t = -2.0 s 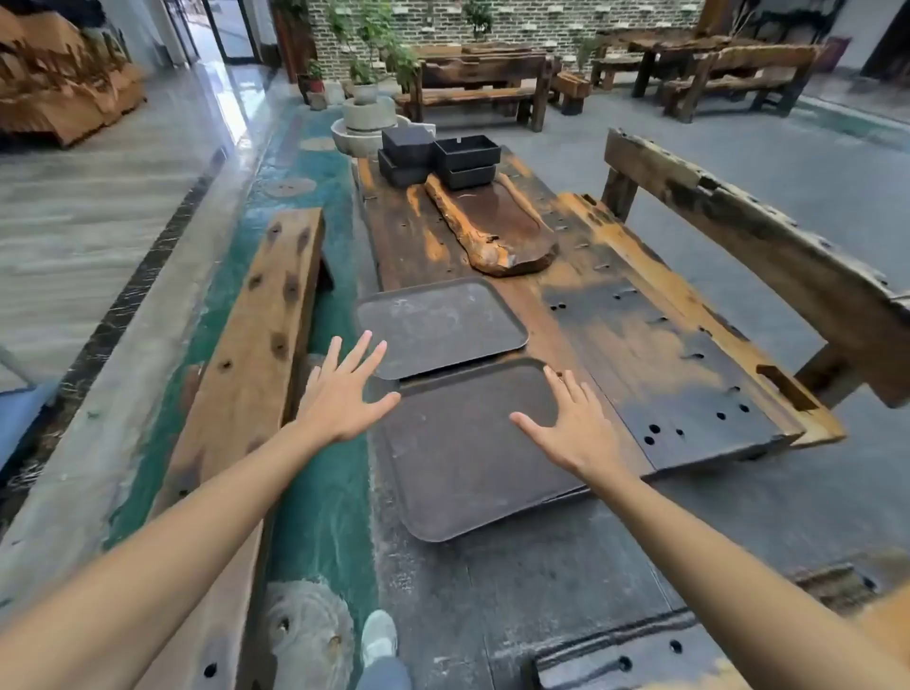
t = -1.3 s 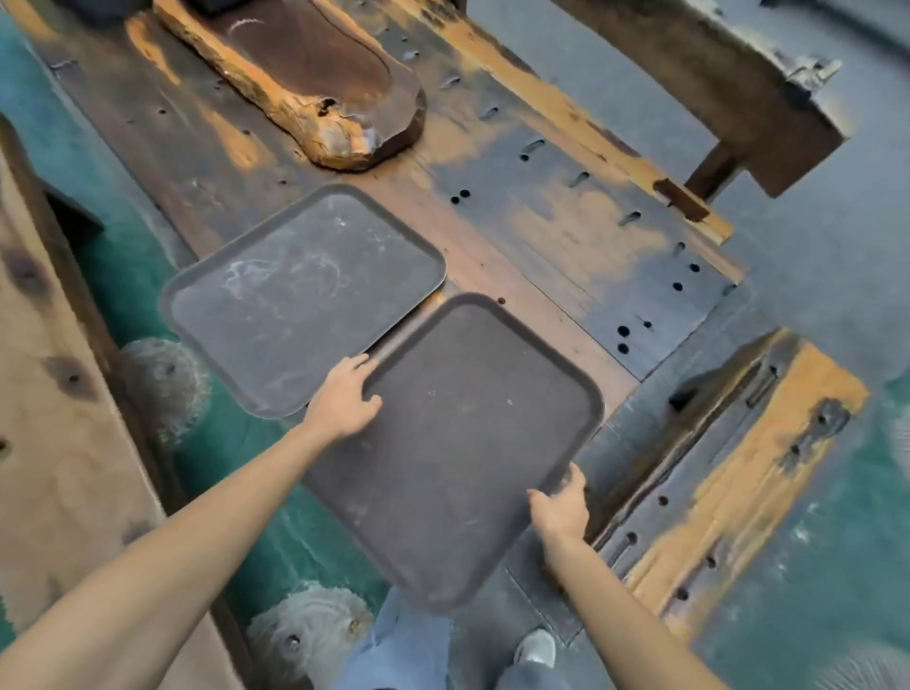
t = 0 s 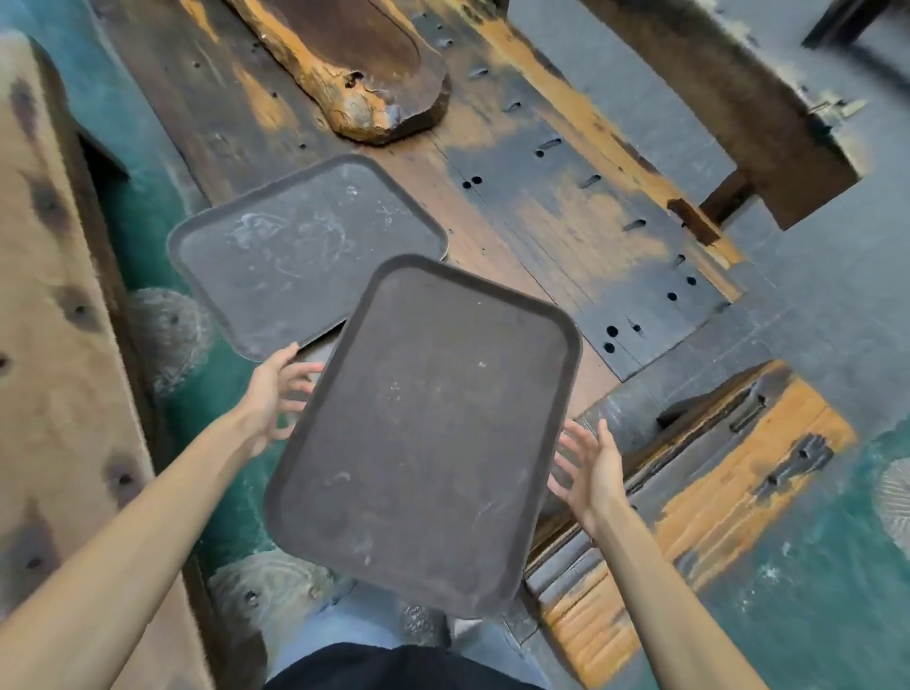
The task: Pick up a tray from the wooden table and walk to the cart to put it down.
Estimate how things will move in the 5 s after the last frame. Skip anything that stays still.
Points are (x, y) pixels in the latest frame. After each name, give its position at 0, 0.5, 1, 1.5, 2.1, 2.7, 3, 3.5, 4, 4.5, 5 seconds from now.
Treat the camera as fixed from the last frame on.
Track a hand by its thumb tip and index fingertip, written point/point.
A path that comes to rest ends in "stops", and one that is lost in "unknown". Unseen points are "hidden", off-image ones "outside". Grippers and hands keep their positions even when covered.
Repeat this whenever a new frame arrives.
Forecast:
dark brown tray: (429, 431) (399, 549) outside outside outside outside outside hidden outside outside outside
left hand: (300, 347)/(330, 372) (151, 584)/(236, 559) outside unknown
right hand: (598, 423)/(555, 424) (585, 437)/(533, 450) (438, 595)/(400, 627) outside outside outside outside outside outside outside outside

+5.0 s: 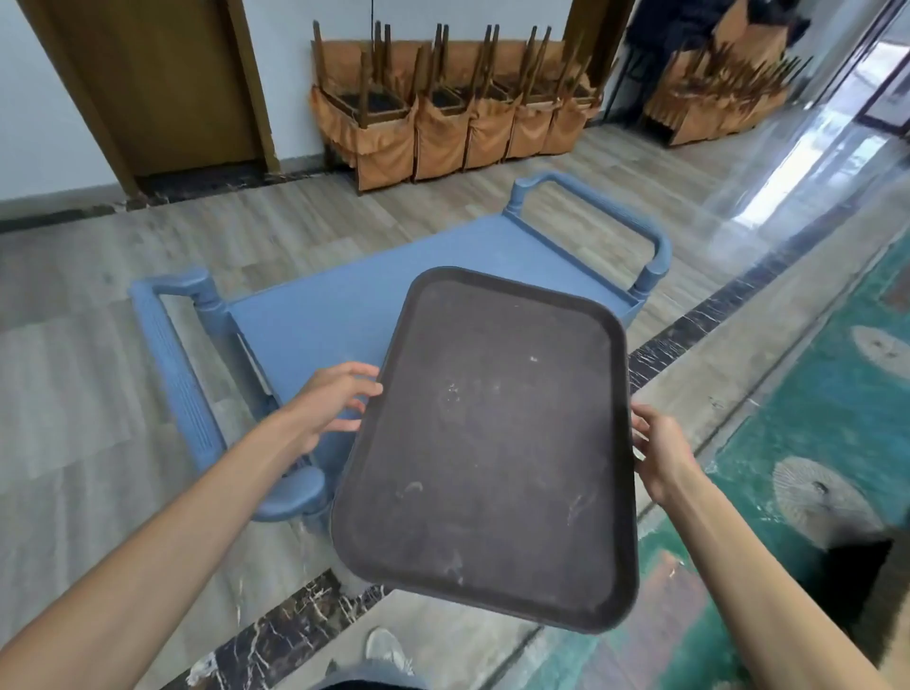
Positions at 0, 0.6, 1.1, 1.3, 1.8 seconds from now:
dark brown tray: (493, 438) (372, 341) (349, 362) (349, 363) (357, 353)
left hand: (379, 389)/(383, 377) (262, 338)/(262, 315) (245, 368)/(242, 352) (244, 369)/(240, 353) (281, 343)/(250, 314)
right hand: (630, 417)/(613, 405) (474, 307)/(468, 292) (436, 320)/(429, 309) (433, 322)/(428, 314) (406, 298)/(406, 279)

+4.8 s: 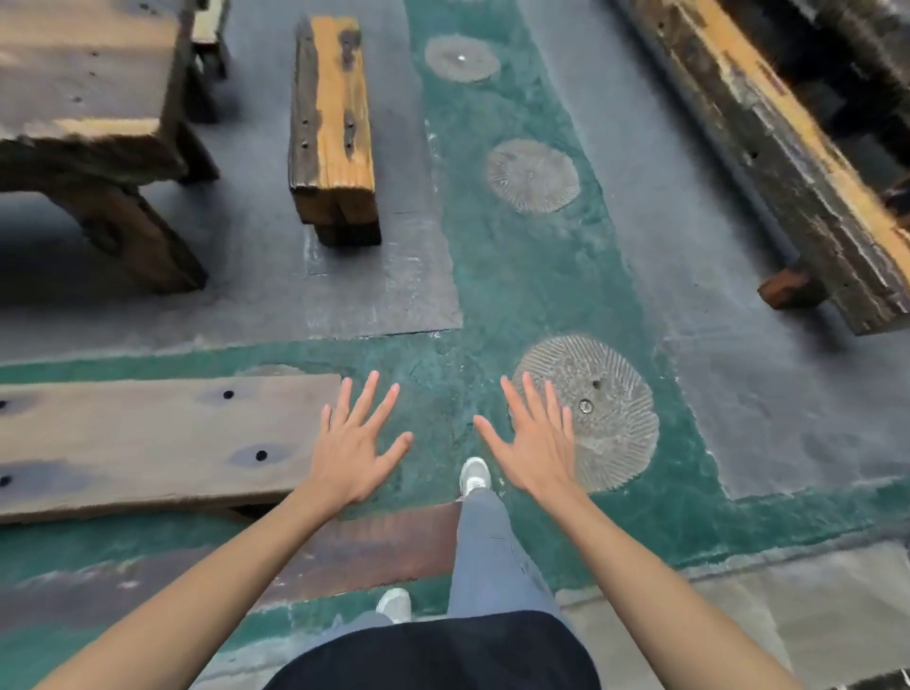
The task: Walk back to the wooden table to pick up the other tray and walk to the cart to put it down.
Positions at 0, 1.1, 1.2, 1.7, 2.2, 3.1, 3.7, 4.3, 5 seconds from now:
gray tray with white scuffs: hidden outside outside outside outside outside outside outside (251, 71)
left hand: (407, 435)/(394, 386) (183, 173)/(144, 169) (153, 162)/(112, 159) outside outside outside outside outside outside/(223, 33)
right hand: (480, 417)/(508, 377) (240, 134)/(237, 114) (208, 117)/(208, 99) (42, 69)/(33, 50) outside outside outside/(6, 79) (116, 26)/(105, 38) (340, 116)/(330, 123)

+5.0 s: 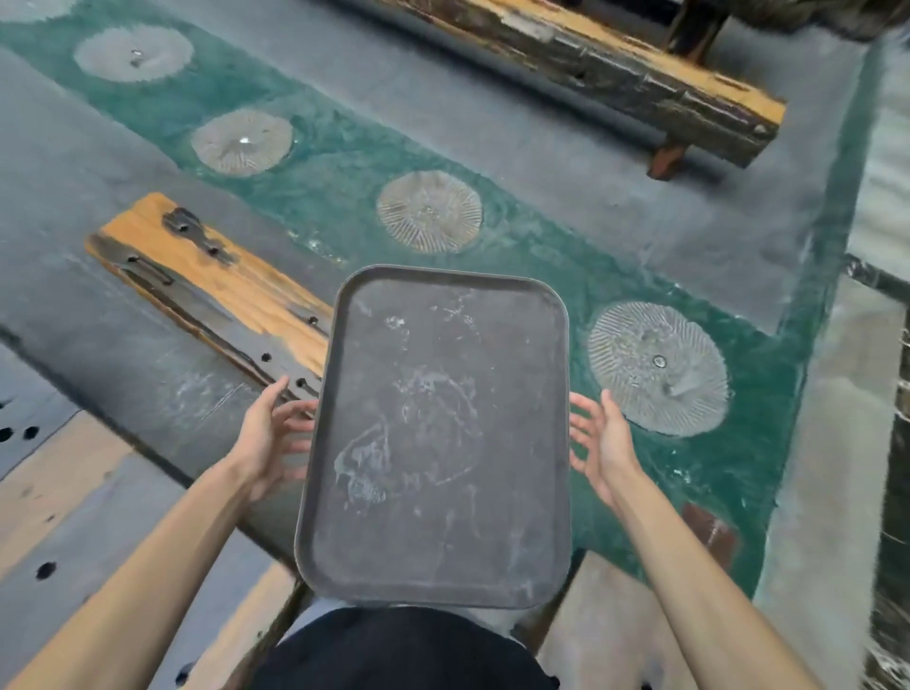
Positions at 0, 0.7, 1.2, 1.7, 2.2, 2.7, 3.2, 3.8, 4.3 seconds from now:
gray tray with white scuffs: (439, 430) (735, 339) outside outside outside outside outside hidden hidden
left hand: (292, 380)/(326, 411) (672, 223)/(661, 264) (871, 268)/(842, 300) outside outside outside outside unknown
right hand: (602, 393)/(561, 399) (906, 423)/(853, 411) outside outside outside outside outside unknown

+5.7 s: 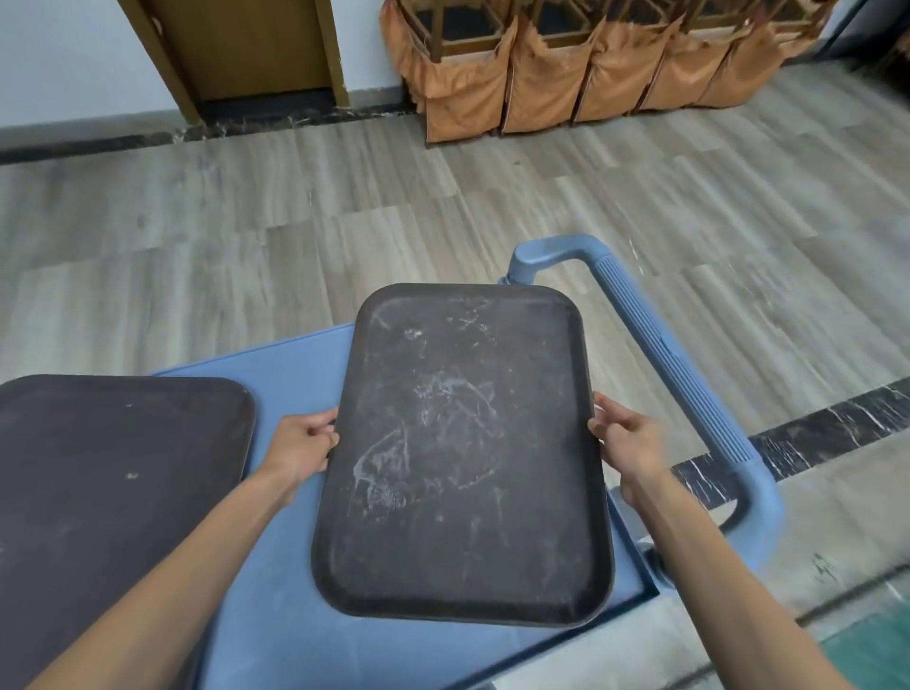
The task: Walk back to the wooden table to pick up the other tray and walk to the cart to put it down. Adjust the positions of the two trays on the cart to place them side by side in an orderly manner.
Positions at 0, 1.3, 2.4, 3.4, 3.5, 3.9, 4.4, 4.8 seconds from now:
dark brown tray: (92, 526) (92, 526) (105, 584) (110, 582) (112, 581) (115, 585) (98, 595) (98, 595)
left hand: (329, 438)/(346, 411) outside/(23, 664) outside outside outside outside outside outside/(193, 636)
right hand: (596, 429)/(591, 403) (242, 576)/(244, 537) (255, 622)/(217, 592) outside outside outside outside (348, 645)/(361, 579)

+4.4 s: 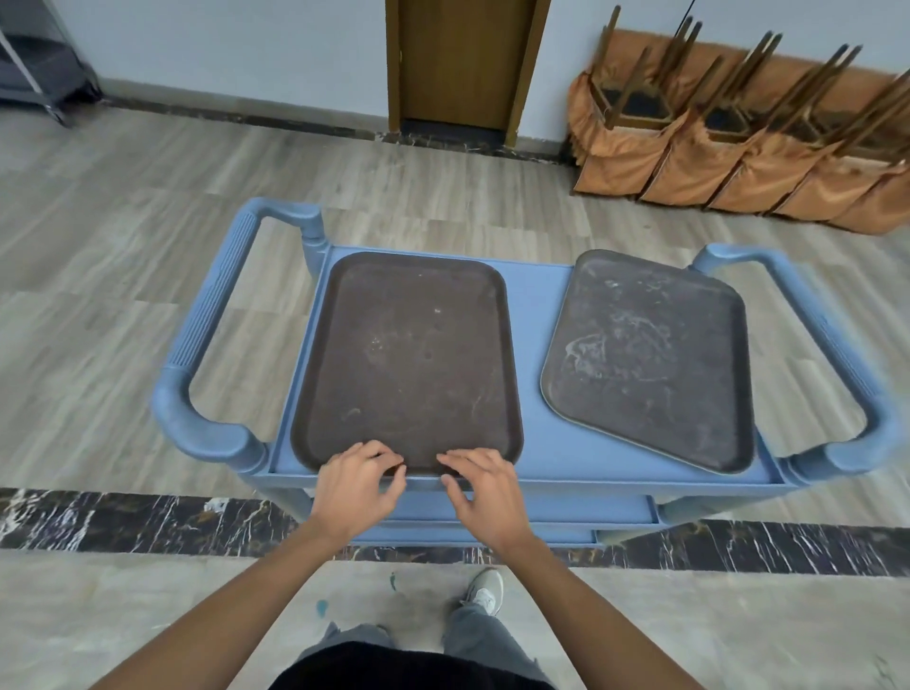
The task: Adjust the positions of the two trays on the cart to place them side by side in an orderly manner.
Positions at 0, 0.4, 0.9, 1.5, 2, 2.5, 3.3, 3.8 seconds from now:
gray tray with white scuffs: (651, 356) (651, 356) (648, 355) (640, 358) (620, 362) (638, 351) (650, 368) (657, 379)
left hand: (399, 472)/(398, 471) (508, 397)/(515, 364) (572, 350)/(559, 321) (549, 350)/(551, 334) (533, 377)/(528, 365) (607, 410)/(593, 387) (633, 498)/(634, 483) (641, 495)/(637, 468)
right hand: (448, 477)/(440, 458) (590, 410)/(602, 380) (750, 364)/(765, 352) (740, 365)/(725, 356) (701, 353)/(692, 345) (684, 374)/(690, 354) (672, 485)/(662, 471) (679, 495)/(663, 473)

